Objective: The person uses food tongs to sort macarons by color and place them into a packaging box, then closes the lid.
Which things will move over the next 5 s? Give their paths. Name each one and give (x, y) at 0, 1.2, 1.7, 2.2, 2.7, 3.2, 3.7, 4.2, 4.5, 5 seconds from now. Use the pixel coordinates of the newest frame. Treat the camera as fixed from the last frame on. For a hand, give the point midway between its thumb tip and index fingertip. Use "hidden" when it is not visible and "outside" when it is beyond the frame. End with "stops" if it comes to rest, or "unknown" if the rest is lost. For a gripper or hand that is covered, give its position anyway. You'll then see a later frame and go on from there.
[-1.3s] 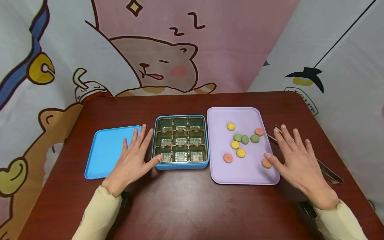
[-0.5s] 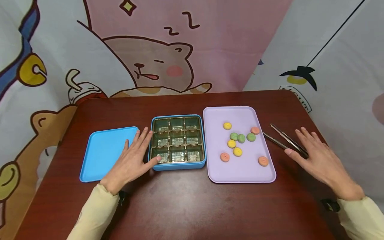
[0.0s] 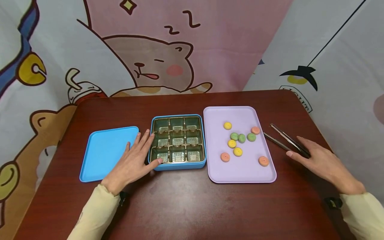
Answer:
metal food tongs: (296, 148) (300, 145) (295, 139) (277, 136) (264, 136) (258, 133) stops
right hand: (300, 144) (308, 150) (303, 144) (285, 141) (274, 143) (268, 137) stops

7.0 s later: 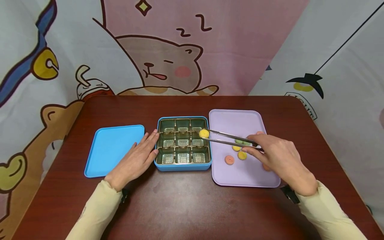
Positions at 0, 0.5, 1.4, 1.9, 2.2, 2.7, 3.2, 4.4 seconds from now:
metal food tongs: (239, 141) (226, 145) (207, 153) (200, 153) (200, 153) (199, 153) (210, 151) (261, 151)
yellow macaron: (204, 134) (190, 141) (172, 153) (167, 154) (166, 154) (166, 159) stops
right hand: (250, 147) (237, 151) (216, 156) (210, 155) (209, 155) (208, 155) (219, 154) (271, 158)

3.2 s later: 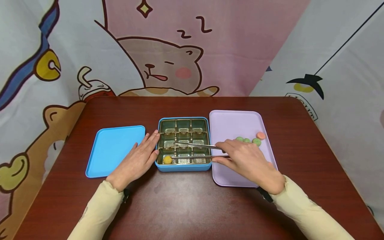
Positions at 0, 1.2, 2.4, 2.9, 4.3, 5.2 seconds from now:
metal food tongs: (211, 151) (261, 151) (271, 160) (270, 159) (269, 158) (257, 149)
yellow macaron: (236, 147) (236, 147) (236, 148) (234, 150) (234, 149) (221, 140)
right hand: (219, 155) (271, 158) (279, 166) (277, 167) (277, 166) (266, 155)

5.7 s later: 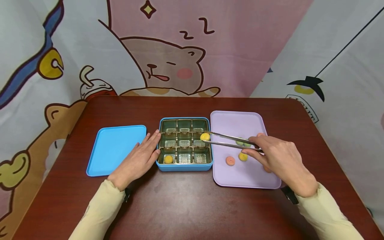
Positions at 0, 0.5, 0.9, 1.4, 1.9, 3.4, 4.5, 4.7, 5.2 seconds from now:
metal food tongs: (241, 143) (220, 140) (208, 138) (201, 135) (199, 135) (261, 150) (280, 162) stops
yellow macaron: (205, 137) (186, 138) (174, 138) (169, 138) (168, 139) (169, 144) stops
right hand: (251, 149) (230, 144) (218, 142) (208, 137) (208, 140) (272, 157) (288, 167) stops

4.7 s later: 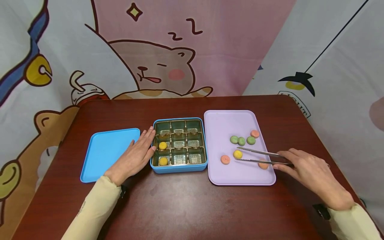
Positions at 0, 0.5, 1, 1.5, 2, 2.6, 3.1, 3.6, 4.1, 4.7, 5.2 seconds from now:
metal food tongs: (273, 159) (273, 159) (273, 159) (273, 158) (273, 158) (266, 155) (258, 151) (249, 146) (238, 141) (222, 135) (208, 129)
yellow macaron: (238, 155) (238, 155) (238, 154) (238, 154) (237, 153) (231, 151) (223, 147) (214, 143) (202, 138) (188, 134) (174, 129)
right hand: (282, 164) (282, 164) (282, 163) (282, 164) (282, 163) (276, 159) (267, 154) (258, 150) (248, 144) (231, 138) (216, 132)

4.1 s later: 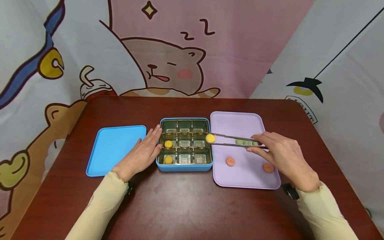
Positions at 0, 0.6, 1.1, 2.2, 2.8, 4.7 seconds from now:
metal food tongs: (245, 143) (230, 136) (215, 130) (202, 124) (199, 123) (254, 150)
yellow macaron: (210, 138) (196, 134) (182, 128) (170, 125) (170, 131) (170, 131)
right hand: (255, 146) (238, 139) (224, 133) (207, 127) (205, 125) (262, 153)

